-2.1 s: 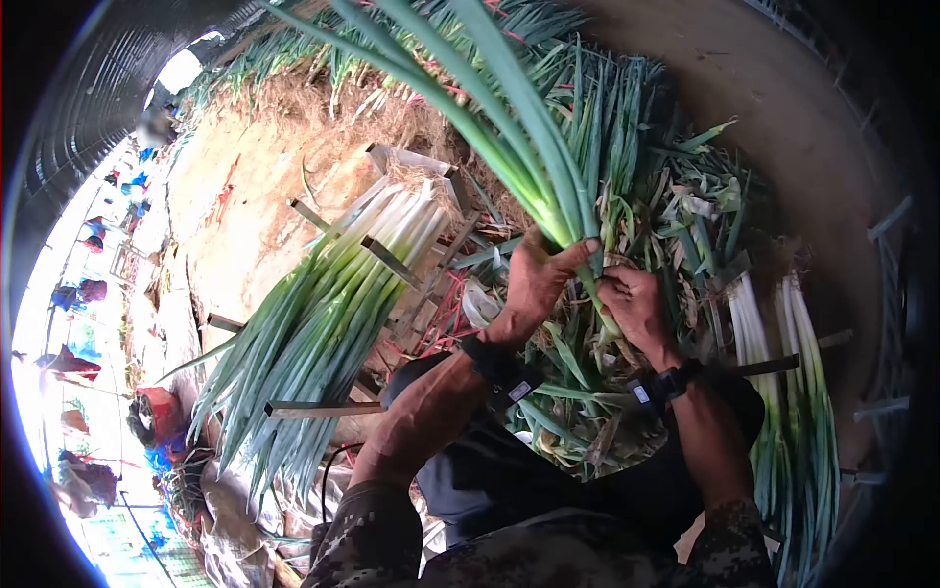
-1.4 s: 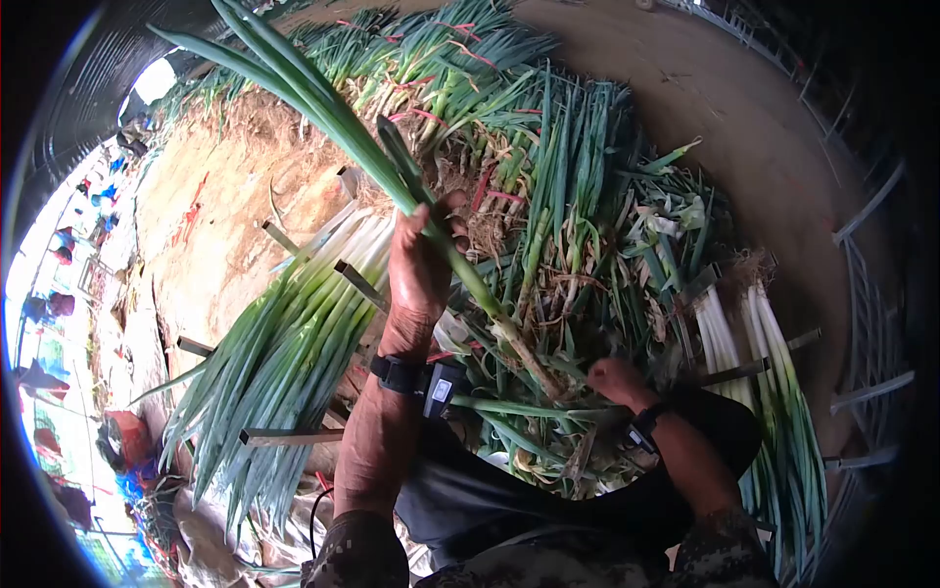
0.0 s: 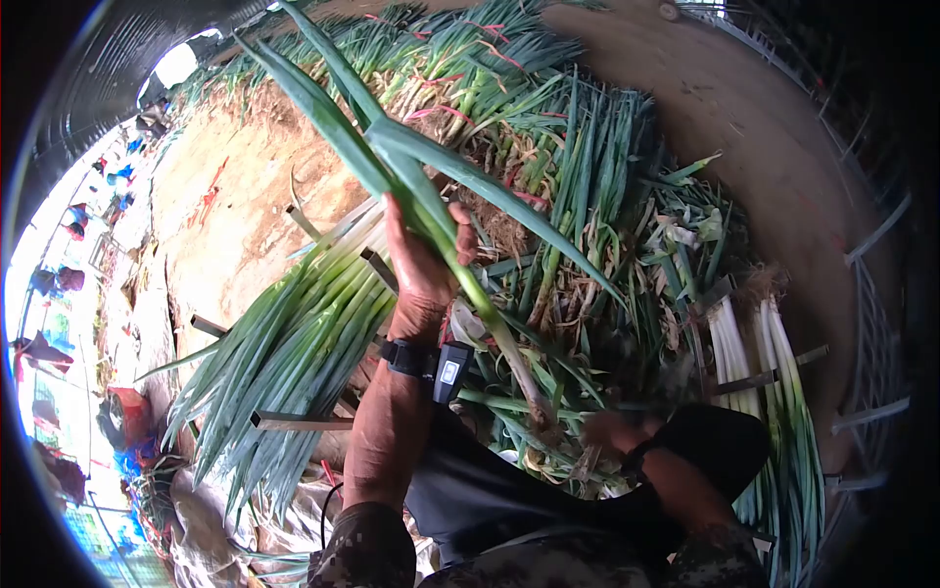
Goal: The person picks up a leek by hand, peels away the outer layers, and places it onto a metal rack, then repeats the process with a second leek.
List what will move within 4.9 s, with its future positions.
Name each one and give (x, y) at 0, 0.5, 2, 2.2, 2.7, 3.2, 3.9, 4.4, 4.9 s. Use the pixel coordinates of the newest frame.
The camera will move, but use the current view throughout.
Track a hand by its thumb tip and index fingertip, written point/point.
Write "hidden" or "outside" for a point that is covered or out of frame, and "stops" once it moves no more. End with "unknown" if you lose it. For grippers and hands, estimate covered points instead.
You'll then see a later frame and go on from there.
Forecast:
long leek with slender white stalk: (426, 228) (474, 235) (392, 237) (383, 231) (372, 239) (390, 242) (428, 225) (437, 228) (448, 231)
left hand: (380, 198)/(446, 184) (433, 203)/(486, 193) (355, 206)/(409, 192) (344, 216)/(391, 203) (330, 210)/(393, 176) (332, 218)/(381, 190) (381, 200)/(432, 185) (387, 202)/(449, 187) (403, 201)/(463, 195)
right hand: (581, 433)/(580, 423) (514, 309)/(517, 296) (547, 389)/(555, 381) (557, 415)/(564, 412) (558, 387)/(555, 358) (554, 379)/(565, 368) (535, 337)/(538, 330) (546, 338)/(547, 326) (528, 320)/(526, 309)

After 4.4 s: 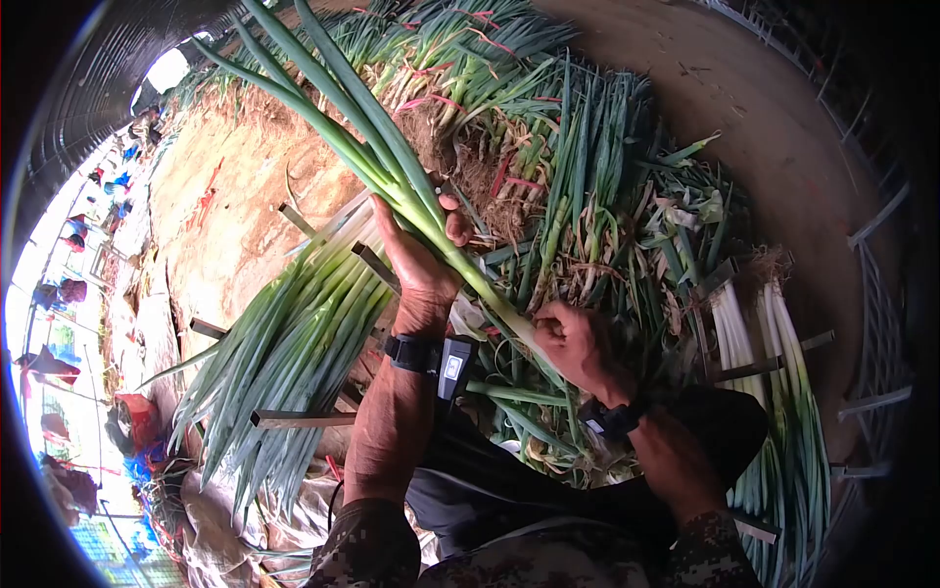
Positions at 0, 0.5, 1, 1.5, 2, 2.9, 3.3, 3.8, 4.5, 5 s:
long leek with slender white stalk: (423, 220) (436, 223) (410, 227) (353, 229) (353, 235) (350, 238) (367, 233) (361, 238) (375, 227) (382, 217)
left hand: (371, 197)/(433, 178) (386, 195)/(448, 185) (355, 196)/(422, 189) (299, 211)/(360, 197) (302, 217)/(354, 195) (307, 227)/(346, 205) (327, 220)/(364, 198) (323, 230)/(359, 206) (337, 222)/(371, 212) (353, 205)/(372, 209)
right hand: (541, 329)/(542, 316) (521, 311)/(519, 299) (558, 299)/(548, 302) (606, 398)/(609, 392) (548, 342)/(550, 326) (591, 353)/(595, 352) (548, 339)/(547, 324) (592, 363)/(589, 362) (550, 356)/(555, 347) (585, 345)/(582, 344)

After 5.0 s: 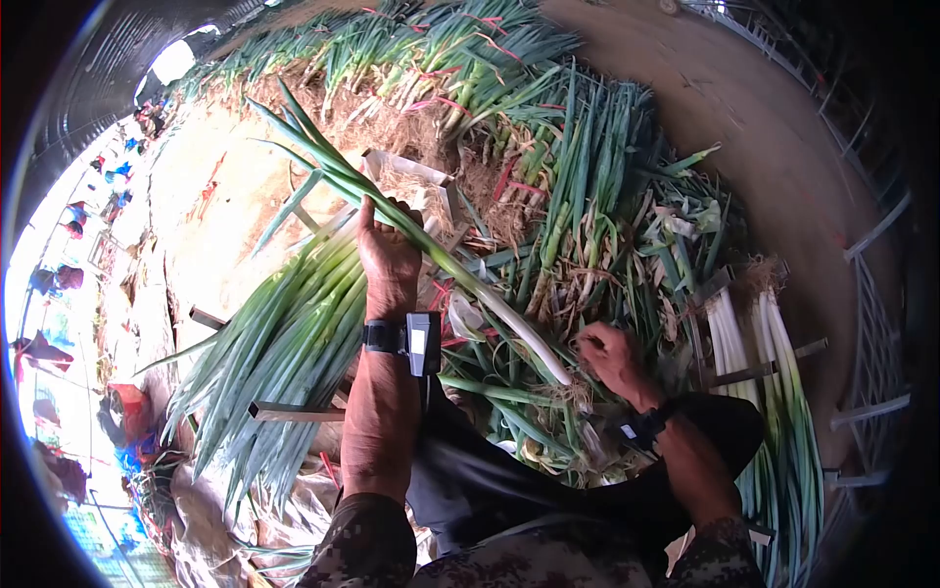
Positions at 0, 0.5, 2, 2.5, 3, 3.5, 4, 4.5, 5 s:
long leek with slender white stalk: (389, 213) (418, 211) (322, 278) (349, 257) (349, 257) hidden hidden hidden hidden
thick leek with fanned green leaves: (555, 238) (555, 238) (555, 238) (555, 238) (555, 238) (558, 231) (593, 208) (661, 186) (645, 222)
left hand: (364, 198)/(383, 203) (405, 201)/(414, 200) (298, 286)/(294, 275) (343, 221)/(340, 215) (540, 276)/(542, 273) (540, 326)/(525, 326) (581, 272)/(583, 277) (589, 406)/(597, 380) (621, 260)/(620, 260)
right hand: (586, 343)/(582, 342) (591, 381)/(594, 371) (568, 408)/(570, 401) (573, 381)/(574, 379) (612, 356)/(610, 349) (627, 365)/(627, 355) (632, 348)/(621, 332) (672, 237)/(643, 231) (645, 257)/(634, 250)

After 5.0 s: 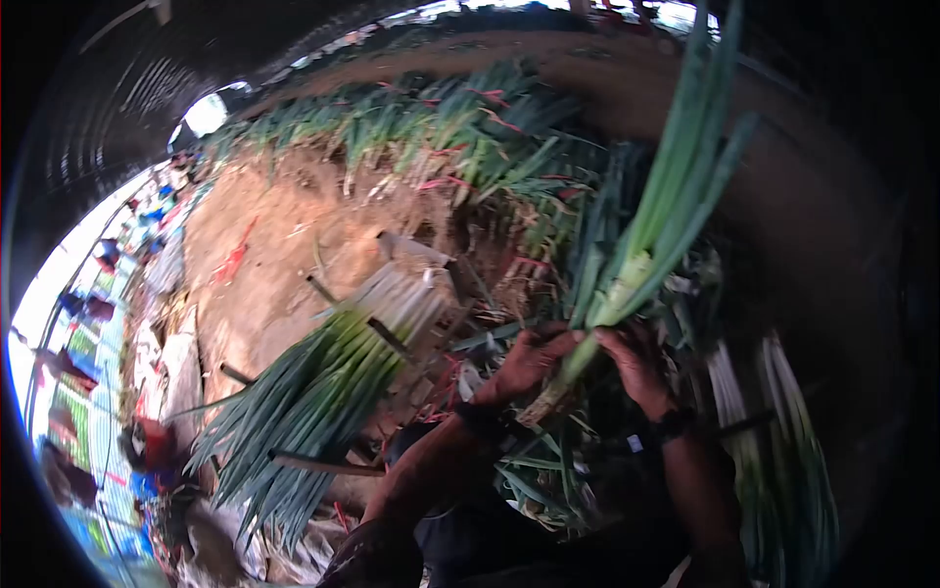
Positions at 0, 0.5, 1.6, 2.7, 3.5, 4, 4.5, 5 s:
thick leek with fanned green leaves: (617, 294) (630, 282) (579, 296) (476, 277) (461, 275) (443, 269) (416, 272) (402, 295)
left hand: (580, 337)/(585, 335) (570, 352)/(572, 344) (564, 328)/(571, 336) (471, 273)/(479, 278) (448, 270)/(458, 277) (423, 266)/(437, 266) (401, 268)/(418, 269) (400, 291)/(412, 298)
right hand: (604, 332)/(597, 325) (620, 316)/(614, 305) (581, 327)/(575, 322) (558, 417)/(560, 422) (566, 482)/(560, 478) (527, 427)/(530, 401) (528, 437)/(528, 426) (577, 498)/(580, 496)

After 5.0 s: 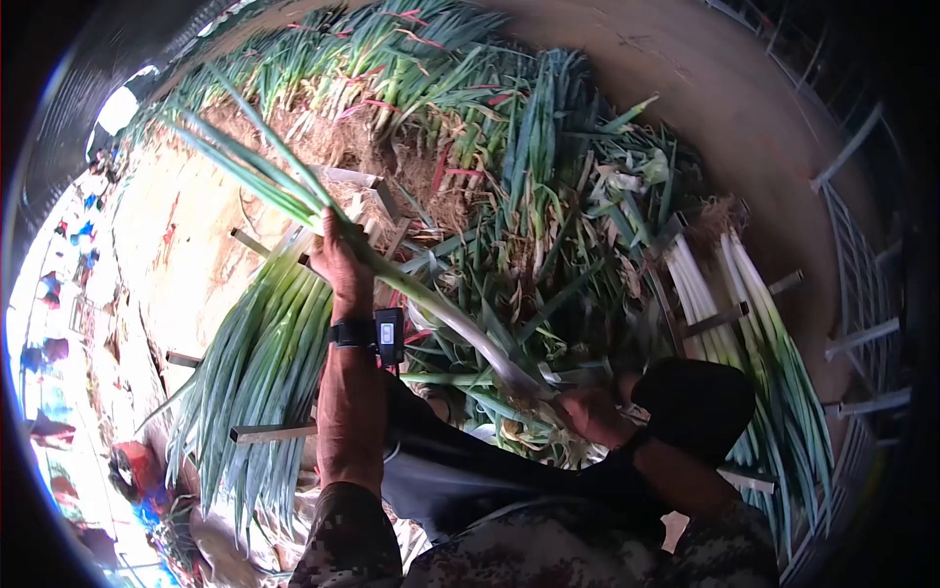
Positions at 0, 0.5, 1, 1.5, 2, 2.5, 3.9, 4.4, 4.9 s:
thick leek with fanned green leaves: (331, 223) (295, 230) (346, 215) (336, 202) (378, 200) (377, 197) (281, 221) (294, 241) (299, 243)
left hand: (324, 213)/(339, 219) (274, 212)/(292, 212) (334, 200)/(342, 195) (321, 192)/(330, 181) (374, 189)/(374, 180) (381, 196)/(372, 180) (243, 216)/(273, 193) (260, 229)/(286, 202) (260, 231)/(286, 208)
right hand: (559, 411)/(561, 409) (585, 425)/(596, 414) (461, 278)/(462, 259) (537, 430)/(552, 419) (483, 281)/(488, 262) (468, 278)/(474, 263) (571, 415)/(572, 396) (523, 314)/(523, 300) (517, 315)/(516, 305)

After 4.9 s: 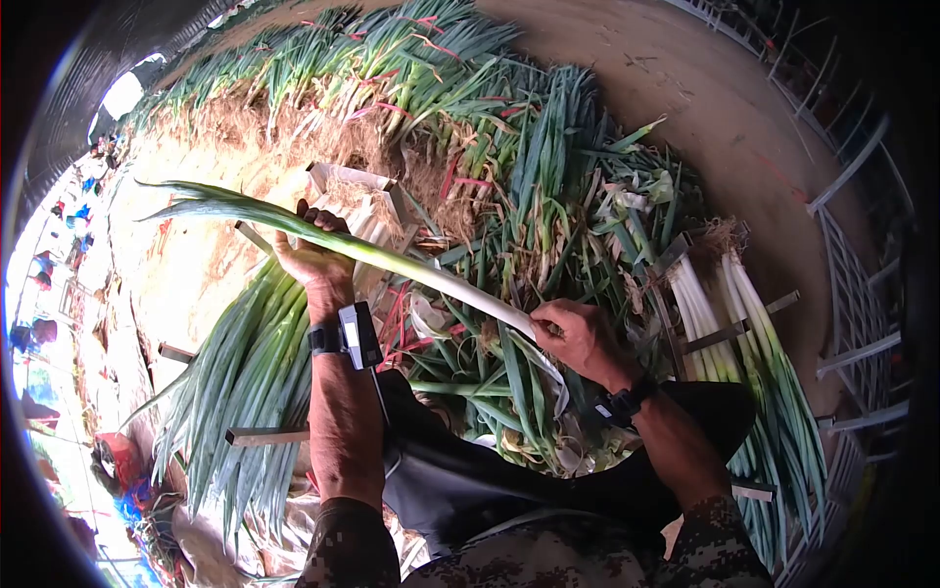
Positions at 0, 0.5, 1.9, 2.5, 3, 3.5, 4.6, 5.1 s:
thick leek with fanned green leaves: (320, 238) (317, 239) (411, 193) (422, 191) (392, 207) (436, 188) (579, 265) (804, 249)
left hand: (275, 222)/(304, 201) (278, 216)/(304, 190) (437, 207)/(435, 221) (437, 217)/(431, 244) (340, 184)/(388, 212) (465, 208)/(481, 221) (552, 287)/(549, 242) (541, 265)/(527, 231)
right hand: (539, 325)/(539, 315) (555, 317)/(554, 318) (507, 331)/(509, 322) (509, 342)/(511, 343) (501, 364)/(506, 368) (493, 349)/(484, 334) (589, 272)/(563, 230) (799, 257)/(795, 225)

